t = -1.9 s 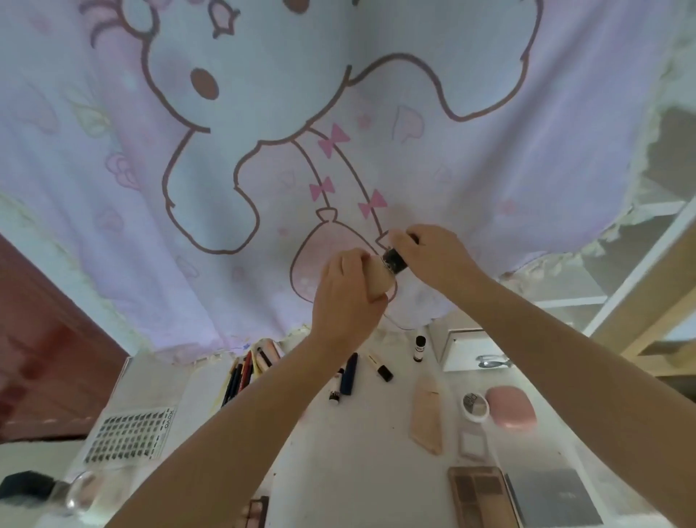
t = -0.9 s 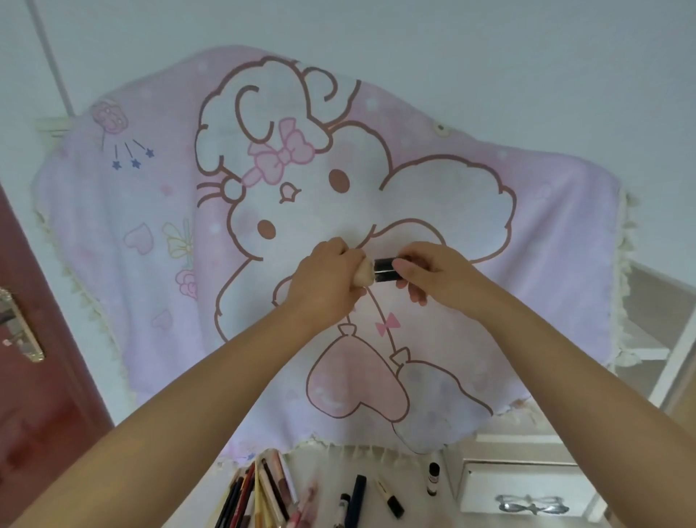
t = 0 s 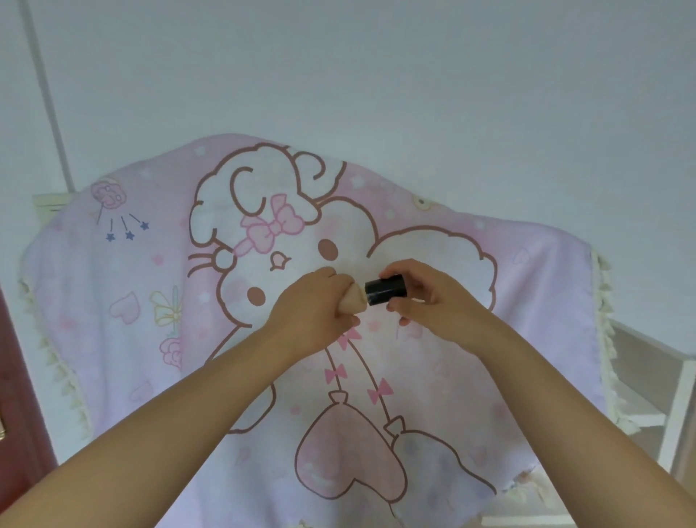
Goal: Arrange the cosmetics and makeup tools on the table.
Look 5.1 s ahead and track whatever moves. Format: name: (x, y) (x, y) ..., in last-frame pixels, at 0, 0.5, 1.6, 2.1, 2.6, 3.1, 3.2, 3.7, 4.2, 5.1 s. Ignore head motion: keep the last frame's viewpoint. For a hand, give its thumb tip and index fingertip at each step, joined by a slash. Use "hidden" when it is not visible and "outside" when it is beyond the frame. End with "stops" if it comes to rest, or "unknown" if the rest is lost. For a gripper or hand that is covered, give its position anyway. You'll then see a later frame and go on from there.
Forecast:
beige foundation bottle with black cap: (364, 295) (379, 281) (352, 441) outside outside outside stops
left hand: (358, 309)/(355, 295) (374, 294)/(369, 283) (358, 472)/(355, 453) outside outside outside outside outside outside outside/(509, 487)
right hand: (383, 298)/(377, 279) (407, 268)/(406, 242) (387, 435)/(380, 396) outside outside outside outside outside outside (569, 461)/(537, 487)

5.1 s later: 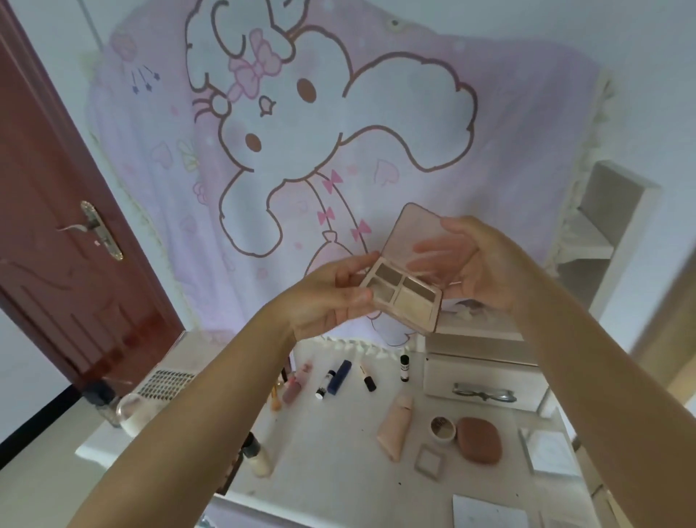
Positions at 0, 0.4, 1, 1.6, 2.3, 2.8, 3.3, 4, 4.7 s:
contour palette with translucent pink lid: (407, 283) (361, 395) (306, 480) (298, 479) stops
black powder compact with silver lid: (489, 514) (489, 514) (489, 514) (489, 514) (474, 527) (411, 497) outside (373, 523) (363, 502)
left hand: (385, 303)/(395, 262) (325, 421)/(336, 390) (279, 515)/(276, 492) outside/(271, 507) outside/(394, 517) outside/(388, 459) outside/(360, 474) outside/(340, 505) (337, 525)/(331, 504)
right hand: (430, 233)/(410, 258) (392, 317)/(374, 355) (335, 426)/(325, 444) (366, 460)/(356, 468) outside outside/(398, 478) outside/(374, 504) (362, 492)/(361, 494) (353, 460)/(359, 469)

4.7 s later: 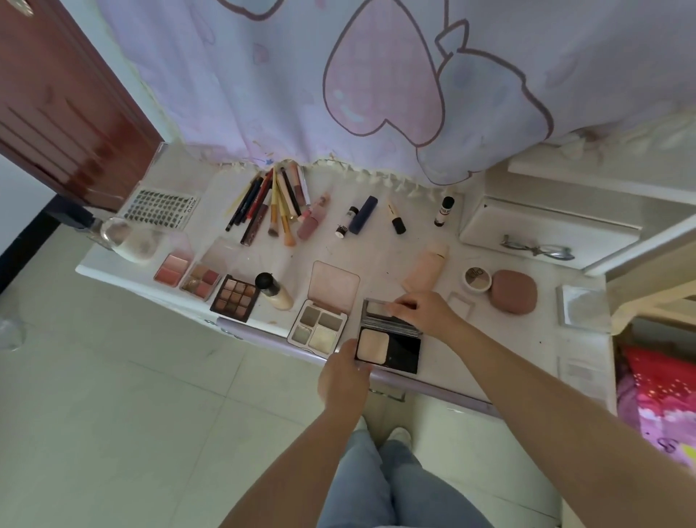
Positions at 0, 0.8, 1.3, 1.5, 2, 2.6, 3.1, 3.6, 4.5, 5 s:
clear pastel concealer palette: (584, 378) (585, 387) (591, 400) (591, 392) (599, 385) (695, 373) (675, 387) (548, 390) (463, 378) (461, 375)
left hand: (363, 356)/(356, 337) (506, 424)/(513, 398) (567, 407)/(526, 367) (577, 404)/(554, 367) (574, 383)/(572, 361) (653, 376)/(630, 344) (640, 395)/(606, 355) (498, 401)/(496, 388) (431, 396)/(427, 395) (432, 396)/(428, 397)
right hand: (383, 305)/(385, 310) (566, 401)/(559, 354) (590, 422)/(581, 396) (599, 416)/(596, 392) (601, 397)/(592, 379) outside/(666, 363) (658, 359)/(661, 378) (557, 338)/(548, 362) (483, 327)/(489, 347) (476, 329)/(487, 352)

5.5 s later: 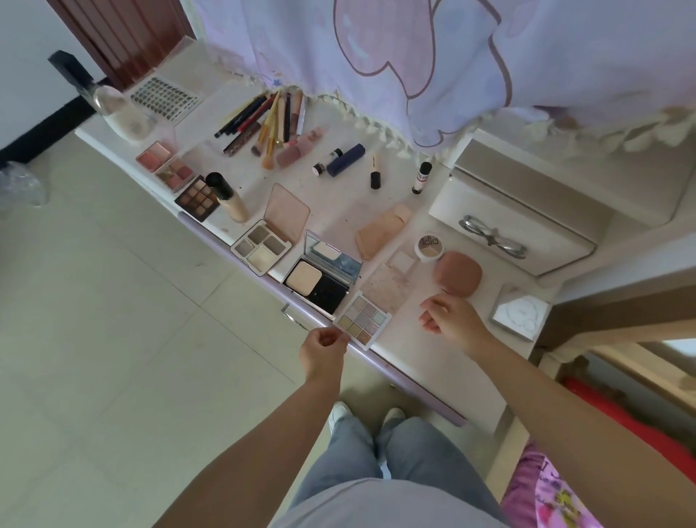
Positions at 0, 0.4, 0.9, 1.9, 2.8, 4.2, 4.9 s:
square silver mirrored compact: (520, 312) (518, 309) (502, 320) (397, 375) (426, 387) (431, 352) (442, 356)
left hand: (344, 334)/(342, 331) (442, 377)/(444, 353) (454, 367)/(442, 326) (391, 365)/(386, 347) (406, 364)/(405, 346) (386, 362)/(387, 355) (374, 382)/(371, 357)
right hand: (428, 307)/(419, 313) (507, 329)/(514, 295) (505, 342)/(496, 310) (401, 388)/(387, 370) (417, 373)/(417, 377) (447, 315)/(455, 333) (444, 300)/(446, 263)

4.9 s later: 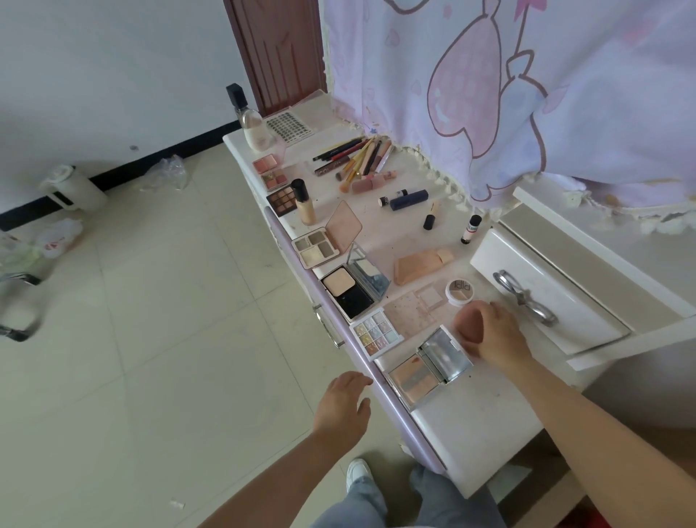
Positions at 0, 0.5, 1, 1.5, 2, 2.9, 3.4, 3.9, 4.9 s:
rounded pink cushion compact: (472, 324) (491, 327) (433, 370) (432, 410) (427, 422) (445, 442) (460, 428) (466, 422) (487, 408)
left hand: (364, 388)/(371, 367) (451, 375)/(434, 311) (439, 401)/(422, 322) (436, 442)/(436, 377) (424, 456)/(433, 395) (443, 475)/(441, 426) (439, 448)/(437, 402) (442, 446)/(451, 407) (394, 333)/(397, 314)
right hand: (460, 344)/(472, 311) (479, 328)/(485, 311) (420, 373)/(428, 353) (421, 409)/(433, 394) (419, 416)/(424, 405) (436, 444)/(446, 414) (474, 407)/(467, 404) (493, 393)/(477, 395) (457, 298)/(461, 275)

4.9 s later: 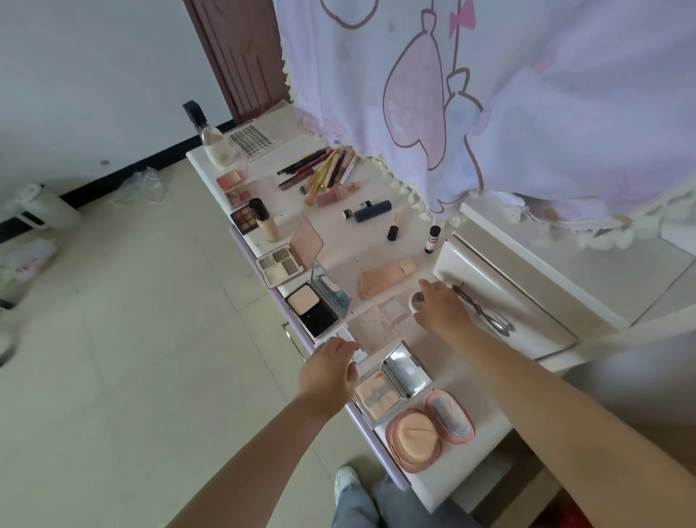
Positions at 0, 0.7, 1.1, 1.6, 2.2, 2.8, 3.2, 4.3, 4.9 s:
small round white jar: (419, 302) (482, 256) (532, 225) (569, 191) (512, 200) (448, 311) (471, 359) hidden (462, 347)
clear round printed jar lid: (419, 298) (469, 254) (519, 219) (558, 179) (522, 202) (523, 354) (494, 383) (495, 376) (495, 376)
left hand: (353, 352)/(357, 332) (471, 273)/(469, 223) (535, 230)/(501, 224) (571, 168)/(503, 188) (517, 148)/(489, 202) (445, 287)/(449, 313) (468, 351)/(469, 366) (368, 282)/(362, 291) (338, 265)/(338, 271)
right hand: (419, 310)/(423, 287) (477, 242)/(456, 261) (525, 207)/(500, 256) (540, 199)/(546, 215) (531, 163)/(504, 214) (502, 363)/(517, 344) (480, 397)/(499, 364) (405, 316)/(408, 309) (398, 311)/(395, 296)

